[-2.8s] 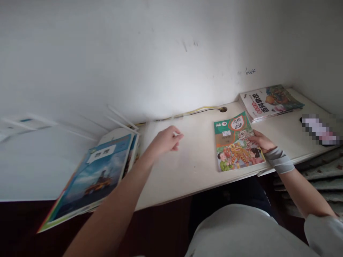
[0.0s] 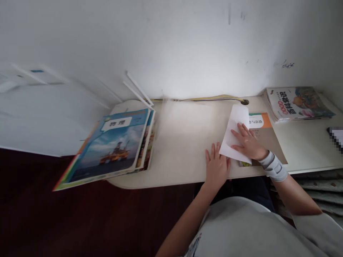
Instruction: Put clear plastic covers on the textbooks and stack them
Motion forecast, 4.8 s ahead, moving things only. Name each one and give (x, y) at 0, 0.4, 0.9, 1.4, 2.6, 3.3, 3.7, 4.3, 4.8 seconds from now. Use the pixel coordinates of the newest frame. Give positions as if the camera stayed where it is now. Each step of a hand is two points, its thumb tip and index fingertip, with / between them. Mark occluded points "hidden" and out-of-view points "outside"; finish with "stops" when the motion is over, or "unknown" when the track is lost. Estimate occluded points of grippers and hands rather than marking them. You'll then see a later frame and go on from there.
green illustrated textbook: (254, 139) (251, 139) (248, 140) (248, 140) (245, 141) (244, 141) (244, 140) (243, 143) (242, 143)
left hand: (229, 158)/(226, 148) (214, 158)/(209, 144) (212, 159)/(214, 148) (212, 159)/(213, 149) (211, 158)/(214, 157) (237, 170)/(239, 160) (230, 165)/(236, 154) (226, 170)/(231, 158) (230, 167)/(236, 157)
right hand: (231, 146)/(231, 131) (230, 146)/(229, 132) (219, 148)/(216, 136) (223, 127)/(226, 114) (230, 150)/(231, 132) (233, 124)/(235, 114) (227, 125)/(230, 113) (227, 133)/(225, 120) (223, 132)/(224, 117)

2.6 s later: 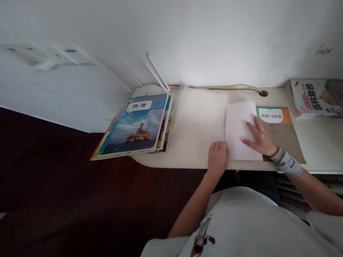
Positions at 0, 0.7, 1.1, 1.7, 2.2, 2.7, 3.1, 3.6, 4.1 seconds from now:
green illustrated textbook: (262, 134) (261, 134) (260, 133) (258, 136) (258, 135) (257, 136) (256, 136) (266, 133) (280, 133)
clear plastic book cover: (252, 134) (254, 133) (253, 133) (253, 135) (252, 135) (252, 135) (250, 135) (254, 131) (274, 127)
left hand: (225, 148)/(228, 147) (252, 162)/(254, 152) (244, 156)/(251, 146) (240, 160)/(245, 149) (244, 158)/(250, 149) (243, 160)/(249, 149) (214, 145)/(207, 137) (216, 113)/(238, 113) (280, 103)/(276, 91)
right hand: (245, 142)/(247, 124) (250, 115)/(252, 106) (243, 116)/(247, 104) (242, 124)/(240, 111) (239, 122)/(240, 107) (237, 125)/(237, 111) (243, 118)/(243, 105) (255, 133)/(252, 119) (293, 129)/(274, 114)

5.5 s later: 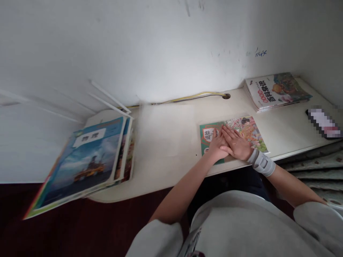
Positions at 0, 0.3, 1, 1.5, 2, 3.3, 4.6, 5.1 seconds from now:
left hand: (233, 144)/(233, 131) (220, 134)/(214, 125) (201, 123)/(202, 124) (225, 129)/(222, 119) (215, 127)/(209, 120) (201, 120)/(200, 127) (223, 130)/(220, 120) (223, 128)/(221, 123)
right hand: (219, 150)/(220, 132) (239, 136)/(240, 124) (251, 114)/(252, 114) (230, 117)/(231, 111) (236, 126)/(237, 117) (243, 112)/(246, 113) (245, 124)/(244, 115) (243, 162)/(234, 156)

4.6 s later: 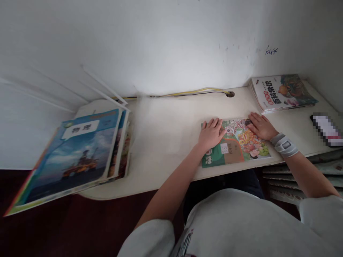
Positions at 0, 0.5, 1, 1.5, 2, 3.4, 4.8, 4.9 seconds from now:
green illustrated textbook: (234, 141) (234, 143) (243, 149) (266, 171) (271, 151) (272, 131) (278, 106) (279, 106)
clear plastic book cover: (234, 141) (234, 143) (243, 149) (266, 171) (271, 151) (272, 131) (278, 106) (279, 106)
left hand: (226, 130)/(223, 120) (225, 128)/(223, 123) (224, 131)/(224, 130) (247, 131)/(247, 141) (241, 121)/(239, 129) (257, 121)/(254, 119) (240, 116)/(237, 117) (247, 116)/(244, 117)
right hand: (247, 125)/(247, 116) (245, 165)/(235, 158) (245, 154)/(237, 148) (263, 170)/(254, 175) (267, 158)/(259, 149) (296, 125)/(304, 121) unknown

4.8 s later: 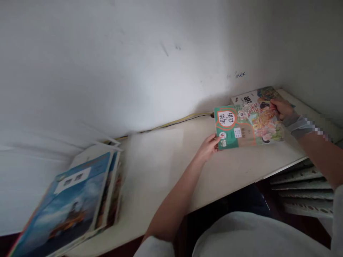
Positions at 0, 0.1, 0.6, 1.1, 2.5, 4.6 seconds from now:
green illustrated textbook: (248, 125) (253, 122) (254, 108) stops
blue physics textbook: (62, 207) (62, 207) (62, 207) (62, 207) (62, 207) (152, 164)
clear plastic book cover: (248, 125) (253, 122) (254, 108) stops
clear plastic book cover: (154, 163) (154, 163) (154, 163) (154, 163) (196, 159) (202, 158)
left hand: (223, 136)/(223, 136) (231, 134)/(230, 135) (240, 120)/(240, 121) (237, 120)/(234, 117) (155, 177)/(164, 171) (102, 185)/(106, 168)

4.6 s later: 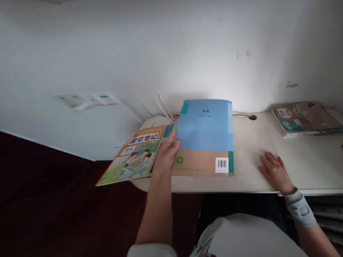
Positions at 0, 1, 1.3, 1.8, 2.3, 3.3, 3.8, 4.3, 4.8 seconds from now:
blue physics textbook: (205, 138) (215, 149) (215, 150) (216, 149) (216, 149) (226, 150) (227, 152) stops
left hand: (180, 139)/(179, 130) (201, 154)/(197, 151) (200, 154)/(194, 152) (201, 154)/(197, 153) (227, 163)/(219, 147) (251, 166)/(254, 162) (254, 170)/(258, 167) (253, 173)/(259, 170) (258, 178)/(259, 175)
right hand: (261, 167)/(260, 157) (261, 167)/(261, 157) (261, 167)/(261, 157) (261, 167)/(261, 157) (261, 165)/(263, 156) (271, 163)/(270, 149) (268, 163)/(270, 150) (262, 156)/(262, 146) (260, 139)/(263, 130)

